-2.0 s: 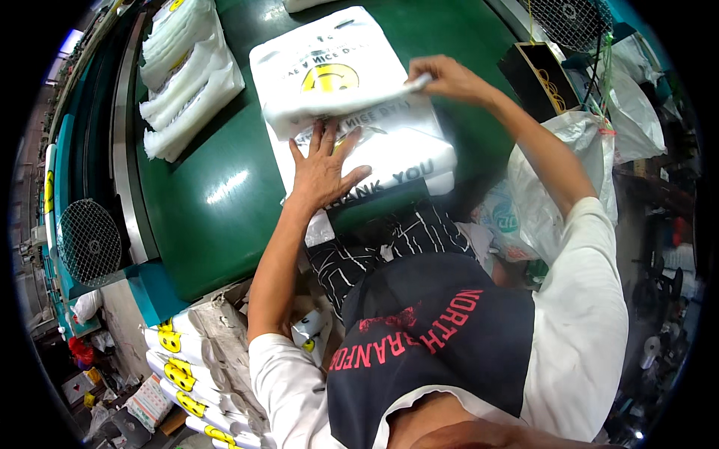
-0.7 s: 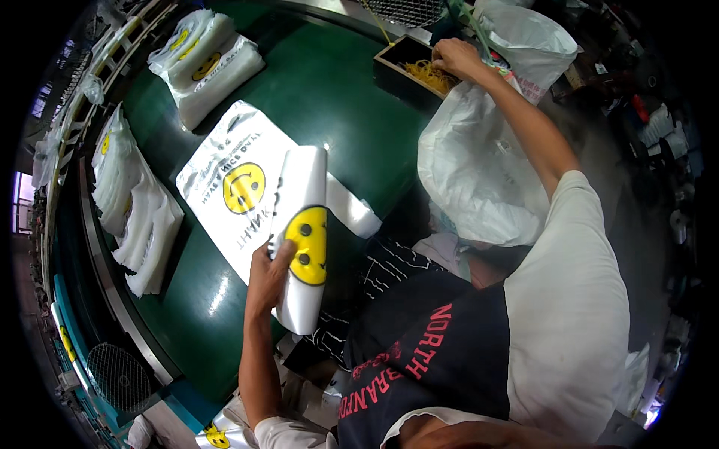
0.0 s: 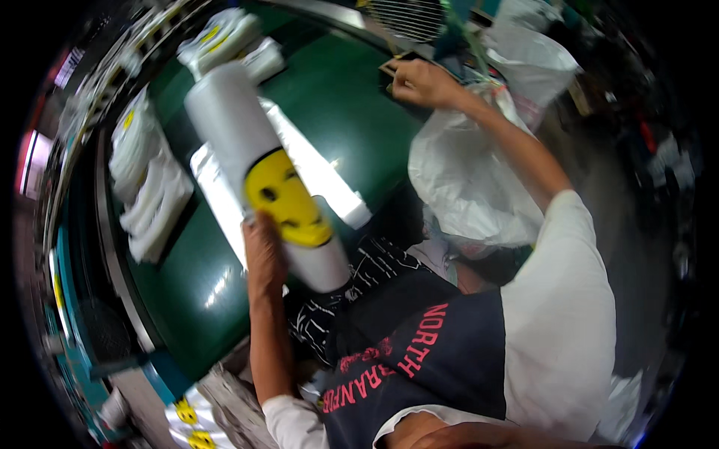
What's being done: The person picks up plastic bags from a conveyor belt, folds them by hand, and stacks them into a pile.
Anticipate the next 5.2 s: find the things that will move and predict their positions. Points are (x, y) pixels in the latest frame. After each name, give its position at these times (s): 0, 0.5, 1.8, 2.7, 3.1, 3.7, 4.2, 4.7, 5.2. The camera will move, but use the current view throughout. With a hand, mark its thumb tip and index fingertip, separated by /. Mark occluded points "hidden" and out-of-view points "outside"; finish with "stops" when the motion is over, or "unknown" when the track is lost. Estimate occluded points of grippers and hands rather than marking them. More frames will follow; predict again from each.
white smiley plastic bag bundle: (270, 185) (273, 317) (178, 402) stops
white smiley plastic bag bundle: (303, 163) (303, 163) (282, 178) (270, 169) (300, 188) (298, 212) (301, 198) (299, 209) (304, 150)
yellow rubber band: (388, 70) (294, 122) hidden hidden hidden hidden hidden hidden hidden
left hand: (256, 206)/(268, 201) (279, 306)/(267, 297) (250, 268)/(254, 246) (285, 214)/(277, 198) (339, 237)/(332, 194) (319, 252)/(294, 206) (284, 208)/(266, 187) (278, 215)/(294, 223) (295, 173)/(315, 163)
right hand: (398, 93)/(399, 85) (330, 97)/(306, 113) (394, 180)/(361, 168) (314, 169)/(326, 158) (319, 131)/(332, 138) (348, 226)/(321, 201) (351, 110)/(357, 100) (450, 71)/(462, 66) (324, 138)/(322, 129)

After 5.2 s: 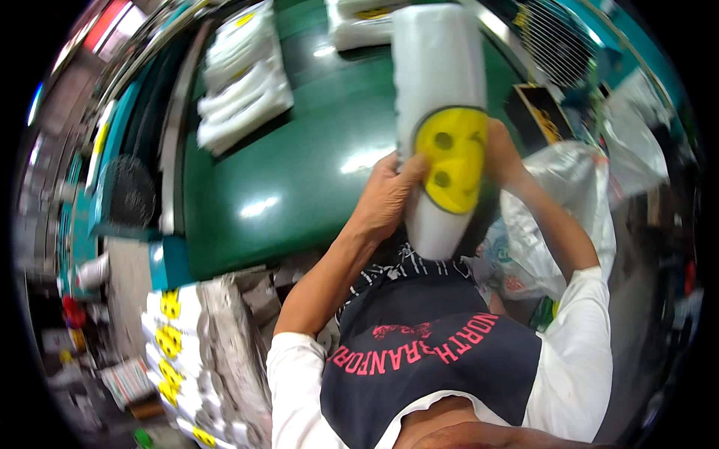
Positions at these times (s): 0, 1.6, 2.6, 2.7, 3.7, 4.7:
white smiley plastic bag bundle: (440, 140) (163, 307) stops
white smiley plastic bag bundle: hidden (250, 109) (318, 85) (321, 83) (334, 123) (345, 132)
left hand: (424, 155)/(436, 154) (228, 228)/(201, 210) (224, 120)/(225, 106) (216, 105)/(216, 89) (311, 184)/(301, 158) (376, 198)/(367, 157)
right hand: (451, 137)/(452, 129) (276, 112)/(277, 112) (465, 98)/(448, 68) (472, 82)/(457, 56) (399, 169)/(394, 134) (408, 163)/(388, 146)

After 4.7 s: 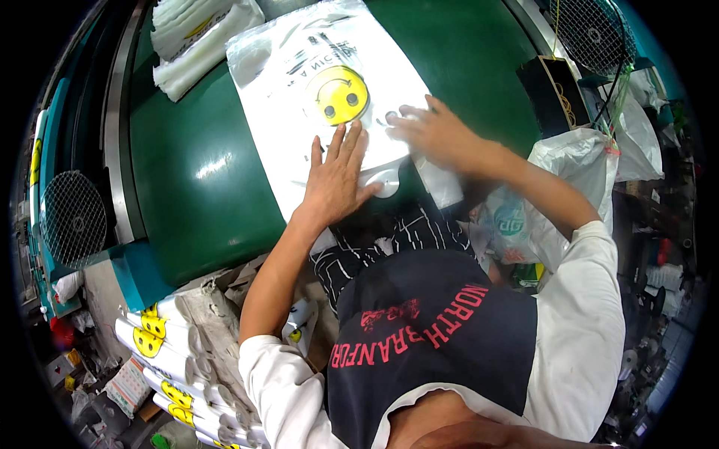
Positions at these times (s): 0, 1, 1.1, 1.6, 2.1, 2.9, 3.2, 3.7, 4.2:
white smiley plastic bag bundle: (335, 101) (359, 134) (363, 137) (359, 145) (367, 133) (467, 135) (477, 158) (125, 348) (155, 367)
white smiley plastic bag bundle: hidden (329, 57) (329, 57) (329, 57) (329, 57) (329, 57) (329, 57) (321, 100) (327, 103)
left hand: (374, 182)/(364, 133) (367, 160)/(350, 122) (368, 175)/(363, 142) (308, 153)/(292, 140) (362, 121)/(330, 123) (447, 154)/(444, 150) (450, 213)/(439, 185) (137, 358)/(140, 357) (255, 152)/(252, 145)
right hand: (413, 143)/(390, 122) (427, 90)/(410, 84) (430, 106)/(413, 99) (396, 120)/(405, 111) (564, 99)/(563, 96) (492, 146)/(486, 127) (498, 129)/(482, 81) (383, 159)/(366, 128) (368, 146)/(353, 125)

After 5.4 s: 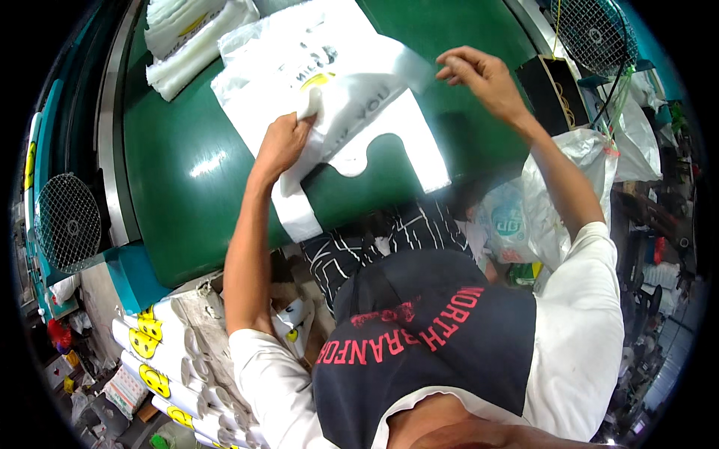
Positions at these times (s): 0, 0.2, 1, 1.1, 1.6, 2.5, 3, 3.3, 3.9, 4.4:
white smiley plastic bag bundle: (326, 95) (326, 94) (362, 121) (358, 120) (365, 149) (364, 141) (431, 127) (462, 130) (263, 273) (126, 306)
left hand: (318, 129)/(318, 135) (319, 130)/(320, 130) (400, 176)/(393, 125) (380, 165)/(367, 118) (356, 208)/(362, 153) (353, 130)/(350, 140) (424, 143)/(428, 147) (431, 181)/(440, 155) (248, 268)/(236, 265) (133, 297)/(110, 292)
right hand: (446, 73)/(437, 67) (396, 97)/(390, 71) (387, 49)/(387, 50) (388, 60)/(385, 50) (419, 182)/(398, 144) (552, 95)/(553, 92) (490, 127)/(486, 107) (466, 123)/(443, 110) (367, 213)/(317, 193) (385, 139)/(374, 98)

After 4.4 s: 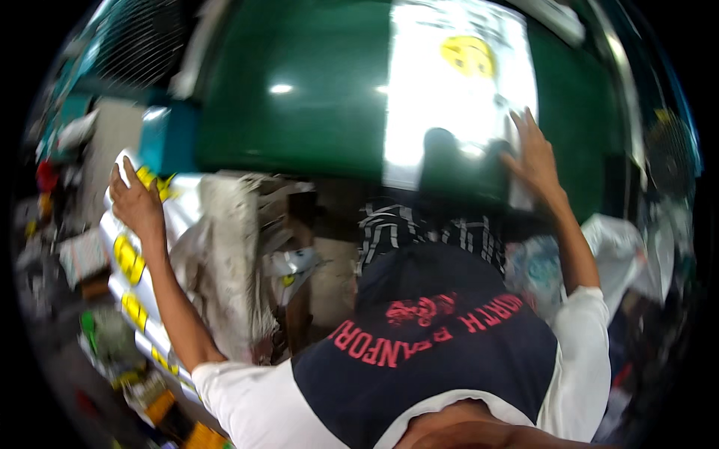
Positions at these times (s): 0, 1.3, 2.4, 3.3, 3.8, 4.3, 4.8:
white smiley plastic bag bundle: (463, 79) (461, 93) (452, 65) (468, 135) (474, 140) (476, 145) (526, 110)
left hand: (158, 181)/(133, 162) (375, 138)/(407, 124) (476, 124)/(497, 100) (459, 184)/(488, 140) (469, 130)/(473, 101) (486, 137)/(458, 136) (523, 131)/(523, 131)
right hand: (505, 152)/(515, 115) (530, 179)/(522, 158) (506, 97)/(511, 113) (498, 179)/(507, 140) (521, 128)/(523, 133) (626, 195)/(626, 197) (631, 193)/(632, 190)

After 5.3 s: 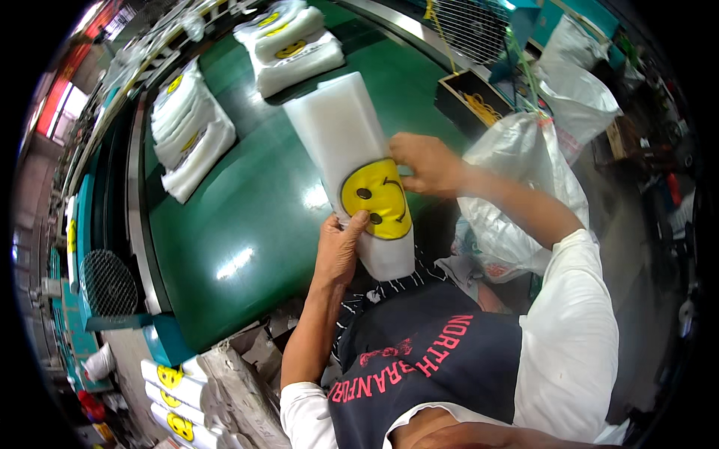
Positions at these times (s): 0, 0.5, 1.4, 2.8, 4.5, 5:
white smiley plastic bag bundle: (362, 180) (278, 317) (174, 379) (174, 379) hidden hidden
stack of white smiley plastic bags: hidden hidden (206, 176) (274, 199) (282, 192) (278, 198)
yellow rubber band: (422, 165) (304, 300) hidden hidden hidden hidden
left hand: (357, 215)/(363, 203) (258, 331)/(262, 329) (217, 287)/(193, 275) (152, 164)/(167, 160) (267, 255)/(240, 236) (265, 265)/(249, 250)
right hand: (388, 185)/(384, 179) (349, 292)/(325, 275) (232, 159)/(223, 154) unknown

